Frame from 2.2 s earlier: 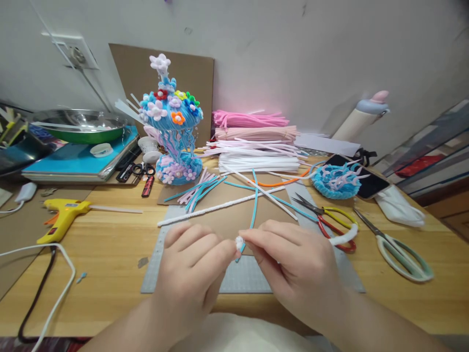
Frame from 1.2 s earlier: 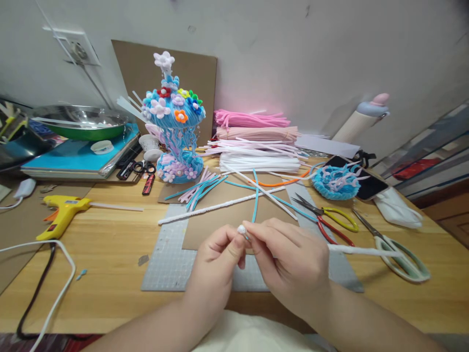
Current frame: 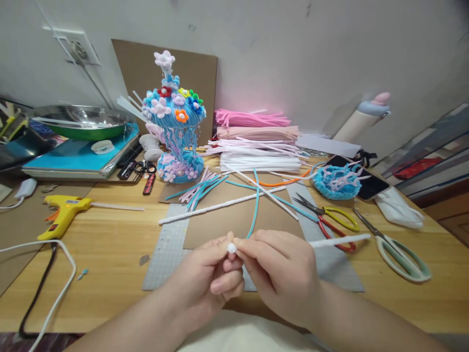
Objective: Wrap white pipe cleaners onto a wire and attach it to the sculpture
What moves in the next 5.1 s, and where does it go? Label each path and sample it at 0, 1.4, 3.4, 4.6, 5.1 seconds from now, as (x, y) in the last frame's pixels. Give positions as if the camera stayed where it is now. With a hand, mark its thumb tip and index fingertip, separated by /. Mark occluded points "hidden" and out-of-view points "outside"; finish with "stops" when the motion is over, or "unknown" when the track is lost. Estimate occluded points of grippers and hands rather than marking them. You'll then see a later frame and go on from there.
white pipe-cleaner-wrapped wire: (320, 243) (221, 236) (234, 191) (183, 209) (179, 211)
red and yellow handled scissors: (325, 214) hidden hidden (325, 216) (315, 238)
left hand: (238, 237)/(230, 261) (211, 234)/(212, 235) (171, 209)/(163, 189) (224, 225)/(237, 220) (221, 229)/(234, 227)
right hand: (244, 251)/(235, 253) (219, 240)/(224, 256) (320, 157)/(327, 149) (330, 223)/(328, 215) unknown

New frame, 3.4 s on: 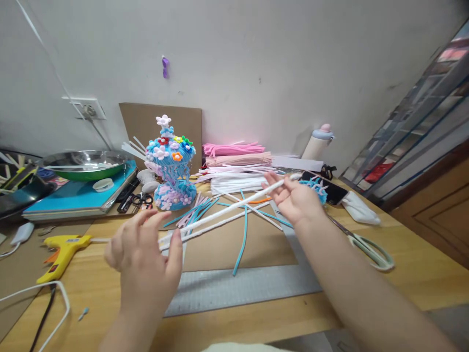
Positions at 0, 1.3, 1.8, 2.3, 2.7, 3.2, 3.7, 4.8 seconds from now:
white pipe-cleaner-wrapped wire: (224, 210) (181, 234) (178, 236) (179, 235) (179, 234) (178, 234) (175, 236) (167, 245)
red and yellow handled scissors: hidden (309, 226) (300, 247) (284, 286) (284, 292) (283, 276) (269, 234) (270, 237)
left hand: (176, 230)/(170, 214) (219, 240)/(230, 234) (217, 244)/(227, 240) (222, 248)/(228, 254) (228, 251)/(232, 254) (226, 251)/(232, 252) (220, 259)/(233, 254) (225, 250)/(223, 260)
right hand: (285, 176)/(287, 171) (311, 230)/(310, 222) unknown

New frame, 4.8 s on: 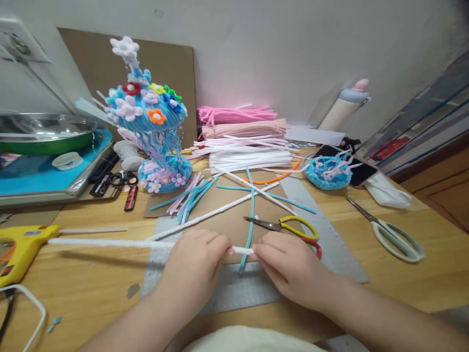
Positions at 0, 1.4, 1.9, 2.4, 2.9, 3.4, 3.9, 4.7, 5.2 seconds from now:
white pipe-cleaner-wrapped wire: (150, 244) (223, 259) (234, 268) (227, 265) (201, 269) (197, 265) stops
small white pipe cleaner offcut: (257, 215) (257, 215) (257, 215) (257, 215) (257, 215) (257, 215) (257, 215) (257, 215) (268, 218)
right hand: (257, 257)/(254, 264) (327, 241)/(329, 258) (343, 259)/(328, 254) (309, 262)/(299, 265) (282, 265)/(274, 264) (255, 279)/(254, 279) (257, 259)/(248, 254) (292, 239)/(288, 232) (289, 243)/(288, 231)

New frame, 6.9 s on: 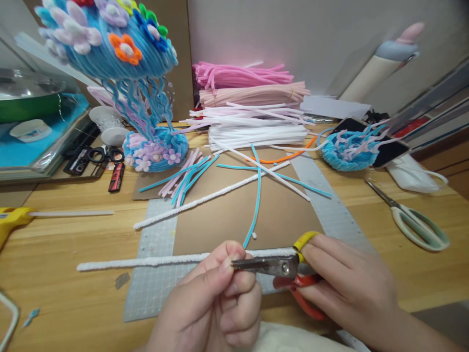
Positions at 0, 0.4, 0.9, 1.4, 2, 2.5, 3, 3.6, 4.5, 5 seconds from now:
red and yellow handled scissors: (298, 269) (297, 268) (294, 266) (291, 261) (295, 239) (289, 208) stops
pale green handled scissors: (403, 213) (403, 213) (403, 213) (403, 213) (403, 213) (374, 186) (423, 223) (294, 270) (293, 277) (293, 277)
left hand: (234, 261)/(241, 265) (233, 260)/(239, 265) (233, 256)/(236, 261) (232, 251)/(234, 259) (227, 244)/(222, 267) (228, 244)/(225, 264) (233, 248)/(226, 265) (226, 249)/(223, 270) (228, 258)/(231, 262) (228, 260)/(232, 265)
right hand: (296, 262)/(313, 279) (299, 261)/(314, 279) (298, 258)/(309, 274) (296, 254)/(309, 274) (285, 243)/(302, 242) (374, 190)/(368, 193) (415, 223)/(407, 227) (292, 283)/(308, 286) (296, 286)/(296, 282) (300, 286)/(298, 282)

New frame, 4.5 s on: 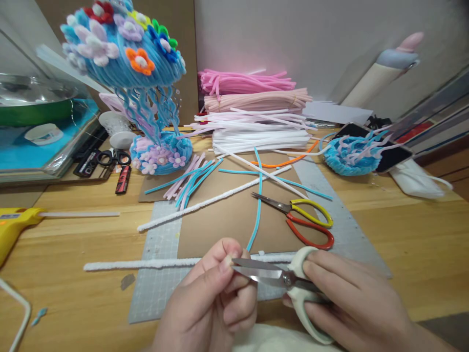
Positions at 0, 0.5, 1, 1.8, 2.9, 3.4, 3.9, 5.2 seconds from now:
white pipe-cleaner-wrapped wire: (192, 262) (192, 262) (192, 262) (192, 262) (192, 262) (192, 262) (222, 274) (217, 199)
pale green handled scissors: (297, 282) (297, 281) (297, 280) (296, 278) (320, 248) (384, 211) (385, 215) (397, 222)
left hand: (234, 259)/(237, 264) (235, 262)/(238, 267) (237, 262)/(240, 267) (235, 259)/(238, 261) (237, 275)/(245, 279) (206, 245)/(205, 234) (206, 273)/(215, 273) (206, 207)/(206, 212)
right hand: (301, 290)/(300, 286) (305, 290)/(302, 287) (307, 291)/(302, 287) (310, 288)/(305, 284) (313, 243)/(318, 239) (382, 215)/(385, 214) (382, 212)/(380, 209) (283, 187)/(269, 170)

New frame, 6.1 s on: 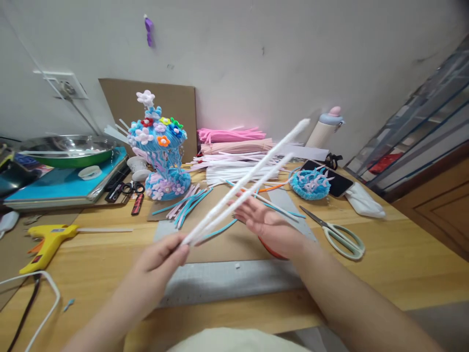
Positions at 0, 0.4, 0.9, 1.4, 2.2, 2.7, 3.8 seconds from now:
white pipe-cleaner-wrapped wire: (245, 180) (324, 98) (256, 106) (312, 143) (255, 160) (244, 193) (215, 237)
white pipe-cleaner-wrapped wire: (243, 198) (323, 112) (280, 114) (321, 155) (262, 160) (250, 195) (218, 247)
left hand: (191, 245)/(195, 246) (203, 217)/(206, 211) (220, 248)/(224, 245) (217, 259)/(219, 265) (208, 228)/(211, 213) (201, 209)/(205, 203) (205, 221)/(216, 221)
right hand: (246, 214)/(236, 193) (270, 137)/(268, 155) (235, 196)/(232, 200) (265, 201)/(261, 206) (254, 211)/(250, 211) (251, 214)/(246, 222) unknown

